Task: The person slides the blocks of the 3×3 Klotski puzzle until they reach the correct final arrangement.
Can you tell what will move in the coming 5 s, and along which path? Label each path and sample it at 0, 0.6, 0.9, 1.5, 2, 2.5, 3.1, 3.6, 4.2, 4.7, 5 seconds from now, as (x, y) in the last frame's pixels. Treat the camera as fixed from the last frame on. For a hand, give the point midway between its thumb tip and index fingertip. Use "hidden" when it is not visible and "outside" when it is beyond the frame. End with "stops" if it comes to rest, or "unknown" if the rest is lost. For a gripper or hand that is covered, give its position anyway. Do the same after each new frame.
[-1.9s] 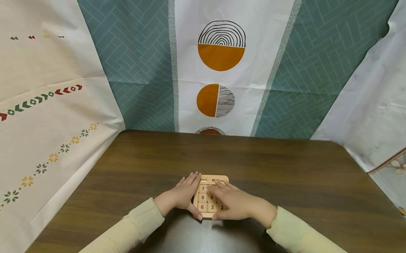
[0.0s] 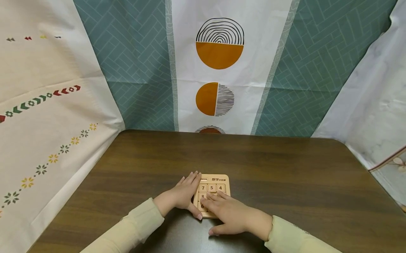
wooden number 1 tile: hidden hidden hidden hidden hidden hidden hidden hidden (221, 197) (220, 189) (221, 187)
wooden number 4 tile: (221, 188) (221, 188) (221, 188) (221, 188) (221, 188) (221, 188) (221, 188) (216, 188) (212, 188) stops
wooden number 5 tile: (212, 188) (212, 188) (212, 188) (212, 188) (212, 188) (210, 188) (203, 188) stops
wooden number 7 tile: (203, 188) (203, 188) (203, 188) (203, 189) (203, 197) stops
wooden number 8 tile: (203, 197) (204, 197) (212, 197) hidden hidden hidden (212, 197) stops
right hand: (203, 216) (200, 212) (210, 211) (199, 202) (201, 212) (203, 205) (210, 203) (208, 205) (214, 213) (214, 204) (216, 219)

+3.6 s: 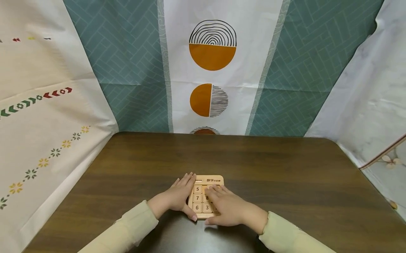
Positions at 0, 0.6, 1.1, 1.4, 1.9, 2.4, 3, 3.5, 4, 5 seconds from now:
wooden number 1 tile: hidden (215, 197) (215, 189) stops
wooden number 2 tile: (216, 207) (216, 207) (216, 207) (216, 206) (216, 197) (216, 197) (216, 197) (216, 197) (216, 197) hidden
wooden number 6 tile: (197, 207) (197, 207) (197, 207) (197, 207) (197, 207) (197, 207) (197, 207) (199, 207) (207, 207) hidden
right hand: (203, 206) (208, 214) (209, 205) (211, 219) (211, 213) (205, 224) (209, 224) (198, 224) (203, 220) (195, 211)

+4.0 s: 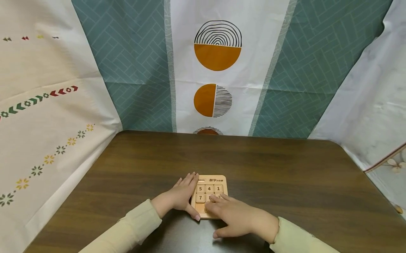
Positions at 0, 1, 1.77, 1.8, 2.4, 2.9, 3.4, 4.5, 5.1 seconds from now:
wooden number 1 tile: (218, 188) (218, 188) (218, 188) (218, 188) (218, 188) (218, 188) (211, 188) stops
wooden number 2 tile: (219, 197) hidden hidden hidden hidden hidden hidden (219, 189) (219, 188)
wooden number 4 tile: (209, 189) (209, 189) (209, 189) (209, 189) (203, 189) stops
wooden number 5 tile: (200, 189) (200, 189) (201, 197) stops
right hand: (206, 221) (198, 211) (200, 210) (200, 208) (199, 206) (211, 204) (206, 205) (213, 206) (216, 225)

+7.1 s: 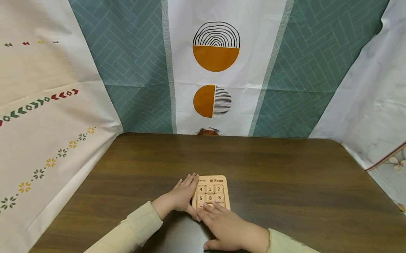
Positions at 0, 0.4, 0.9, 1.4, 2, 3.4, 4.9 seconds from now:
wooden number 4 tile: (201, 190) (201, 190) (201, 190) (201, 190) (202, 192) (201, 198) (201, 198)
wooden number 5 tile: (201, 198) (201, 198) (201, 198) (201, 202) (201, 208) stops
wooden number 7 tile: (202, 208) (209, 208) hidden hidden hidden (210, 208) (210, 208)
right hand: (197, 230) (205, 229) (204, 225) (198, 220) (197, 209) (201, 209) (210, 204)

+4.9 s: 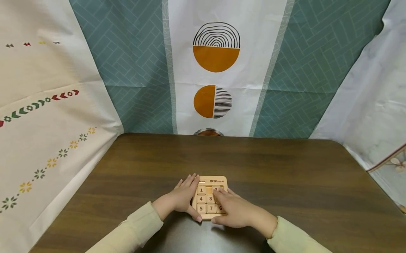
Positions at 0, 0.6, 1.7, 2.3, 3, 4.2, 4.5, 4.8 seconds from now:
wooden number 2 tile: (218, 190) (210, 189) stops
wooden number 3 tile: hidden (219, 198) (219, 189) stops
wooden number 5 tile: (201, 209) (201, 209) (201, 209) (201, 209) (201, 209) (201, 208) (204, 207) (211, 207)
wooden number 6 tile: (221, 208) (221, 208) (221, 208) (220, 207) (219, 197) stops
right hand: (210, 205) (212, 209) (214, 205) (218, 226) (210, 219) (197, 227) (202, 227) (209, 225)

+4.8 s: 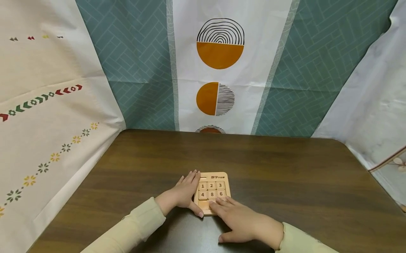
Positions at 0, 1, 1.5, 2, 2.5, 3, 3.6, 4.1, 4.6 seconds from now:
wooden number 4 tile: (202, 195) (203, 204) stops
wooden number 6 tile: (221, 194) (221, 194) (221, 194) (221, 194) (221, 194) (217, 194) (213, 194) stops
wooden number 7 tile: hidden hidden hidden hidden hidden hidden hidden (223, 203) (221, 195)
wooden number 8 tile: (212, 194) (212, 194) (212, 195) (204, 195) stops
right hand: (210, 222) (201, 224) (209, 211) (202, 212) (215, 212) (212, 212) (211, 211) (221, 220) (219, 213)

